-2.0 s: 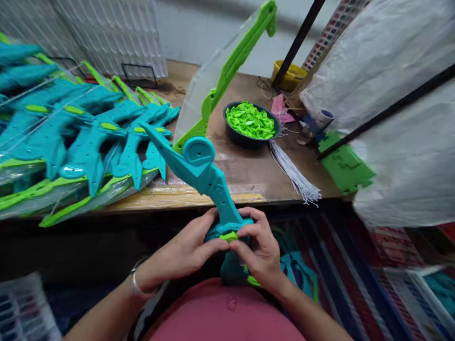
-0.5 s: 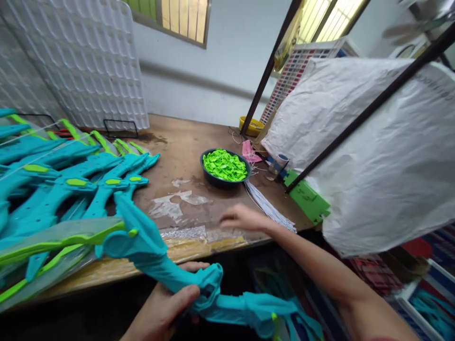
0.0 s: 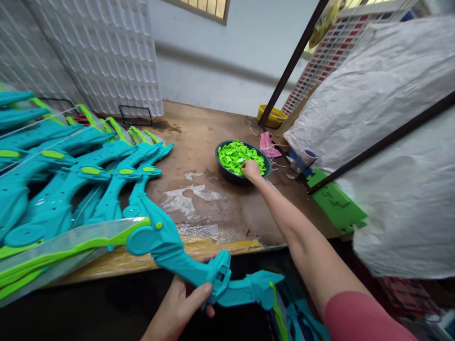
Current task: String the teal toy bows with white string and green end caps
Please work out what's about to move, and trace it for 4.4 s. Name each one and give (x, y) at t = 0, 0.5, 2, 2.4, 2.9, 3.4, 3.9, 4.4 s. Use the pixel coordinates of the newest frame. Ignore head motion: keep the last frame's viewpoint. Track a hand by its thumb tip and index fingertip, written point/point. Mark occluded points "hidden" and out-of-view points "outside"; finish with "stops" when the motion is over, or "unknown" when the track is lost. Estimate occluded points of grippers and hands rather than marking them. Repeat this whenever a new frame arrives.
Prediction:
teal toy bow with green limbs: (215, 278) (214, 270) (225, 298) (229, 310) (210, 310) (214, 317) (219, 334) outside
small green cap: hidden (234, 236) (231, 301) (238, 300) (212, 319) (219, 323) outside outside
white string: hidden hidden hidden hidden hidden (263, 220) outside (223, 270)
left hand: (211, 280)/(213, 259) (214, 272)/(213, 270) (235, 308)/(225, 288) (225, 292)/(226, 298) (204, 287)/(211, 275) (213, 284)/(218, 285) (230, 305)/(227, 305) (228, 322)/(223, 320)
right hand: (237, 166)/(241, 163) (239, 229)/(231, 229) (233, 301)/(235, 285) (274, 219)/(273, 220) (283, 209)/(285, 214) (262, 234)/(262, 238) (232, 286)/(235, 290) (233, 215)/(234, 216)

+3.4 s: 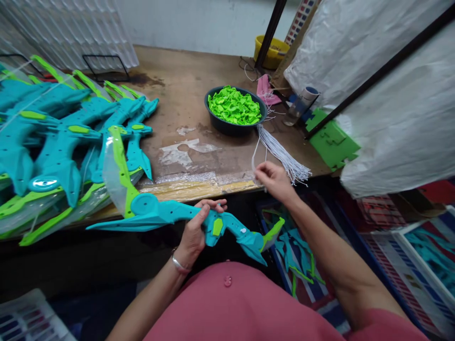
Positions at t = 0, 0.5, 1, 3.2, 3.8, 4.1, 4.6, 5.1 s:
teal toy bow with green limbs: (213, 224) (218, 232) (218, 240) (168, 241) (175, 242) (178, 244) (246, 261) (267, 305)
small green cap: (218, 226) (222, 237) (222, 246) (167, 252) (176, 251) (180, 255) (250, 270) (279, 322)
white string: (255, 159) (234, 241) (219, 197) (260, 192) (266, 208) (265, 217) (318, 256) (225, 255)
left hand: (210, 204)/(215, 206) (225, 216)/(223, 217) (225, 227)/(221, 227) (150, 240)/(142, 240) (162, 239)/(161, 234) (168, 242)/(170, 236) (248, 265)/(254, 242) (240, 255)/(231, 254)
right hand: (254, 171)/(254, 175) (227, 205)/(230, 209) (223, 152)/(225, 154) (256, 191)/(255, 189) (267, 207)/(265, 208) (272, 213)/(268, 217) (258, 203)/(256, 208) (220, 267)/(219, 262)

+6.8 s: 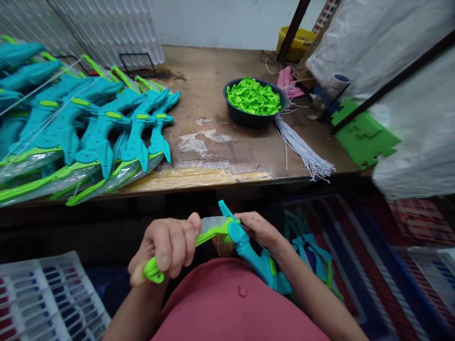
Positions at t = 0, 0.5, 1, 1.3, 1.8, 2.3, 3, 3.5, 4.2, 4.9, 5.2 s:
teal toy bow with green limbs: (264, 265) (262, 272) (247, 278) (250, 272) (258, 265) (252, 272) (170, 249) (173, 247) (178, 234) (216, 268) (226, 261)
white string: hidden hidden hidden (262, 249) (263, 250) (240, 219) (182, 248) (184, 245) (178, 240) (263, 244) (203, 220)
left hand: (135, 300)/(163, 271) (133, 238)/(158, 231) (136, 253)/(164, 244) (130, 251)/(151, 244) (140, 241)/(162, 234) (158, 244)/(181, 238) (160, 247)/(178, 245) (169, 244)/(181, 244) (170, 233)/(187, 230) (193, 211)/(198, 212) (204, 214)/(209, 214)
right hand: (238, 214)/(234, 225) (237, 221)/(228, 226) (239, 220)/(236, 224) (250, 217)/(245, 217) (250, 227)/(247, 228) (243, 216)/(241, 221) (195, 242)/(182, 248) (197, 242)/(184, 245) (192, 240)/(177, 238) (198, 221)/(190, 217) (212, 208)/(206, 218)

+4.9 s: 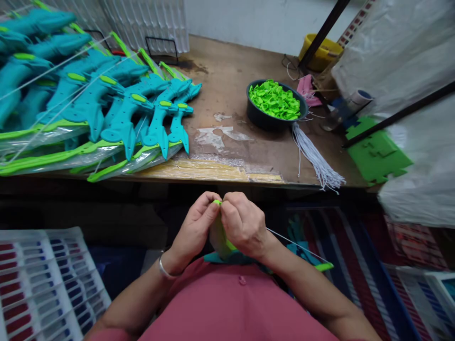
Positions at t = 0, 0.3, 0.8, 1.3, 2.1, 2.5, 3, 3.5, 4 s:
teal toy bow with green limbs: (238, 258) (249, 253) (247, 249) (257, 244) (246, 248) (256, 249) (243, 247) (247, 248) (257, 257)
white string: (288, 241) (245, 210) (300, 240) (303, 239) (309, 246) (308, 250) (305, 247) (305, 248) (241, 225)
left hand: (218, 202)/(221, 204) (229, 206)/(233, 206) (229, 204)/(231, 208) (231, 205)/(233, 210) (233, 204)/(230, 215) (234, 209)/(231, 217) stops
right hand: (221, 212)/(216, 208) (253, 200)/(251, 208) (234, 208)/(233, 213) (230, 206)/(239, 210) (239, 211)/(236, 216) (237, 209)/(240, 211) (239, 212)/(234, 214) (241, 210)/(237, 210) (247, 220)/(246, 228)

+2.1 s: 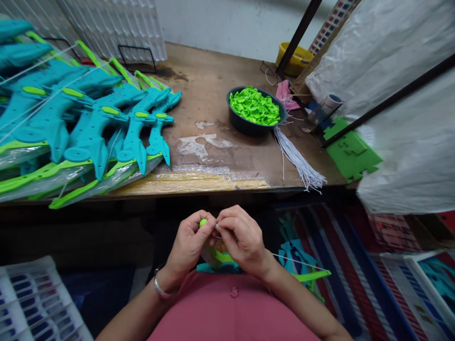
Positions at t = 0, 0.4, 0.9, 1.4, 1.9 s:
teal toy bow with green limbs: (231, 267) (241, 267) (228, 266) (232, 267) (242, 276)
white string: (291, 260) (291, 264) (288, 261) (289, 262) (225, 241)
right hand: (220, 227)/(217, 234) (218, 225)/(223, 227) (222, 228)/(216, 231) (224, 226)/(220, 226) (231, 236)/(230, 245)

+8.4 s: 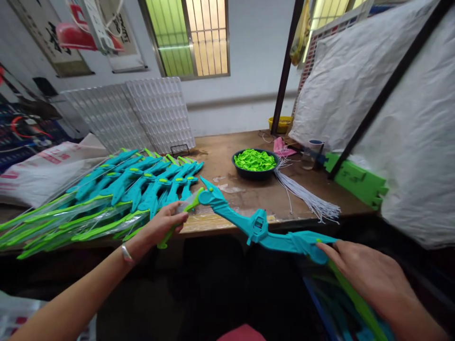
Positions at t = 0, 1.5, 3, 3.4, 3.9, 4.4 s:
teal toy bow with green limbs: (257, 228) (280, 303) (256, 284) (238, 268) (235, 237) (239, 232)
left hand: (193, 212)/(190, 208) (216, 249)/(226, 237) (269, 315)/(271, 291) (244, 276)/(246, 263) (238, 235)/(237, 242) (243, 234)/(241, 238)
right hand: (315, 241)/(331, 257) (263, 241)/(257, 243) (226, 245)/(221, 256) (255, 177)/(254, 179) (247, 162)/(248, 158) (255, 154)/(256, 154)

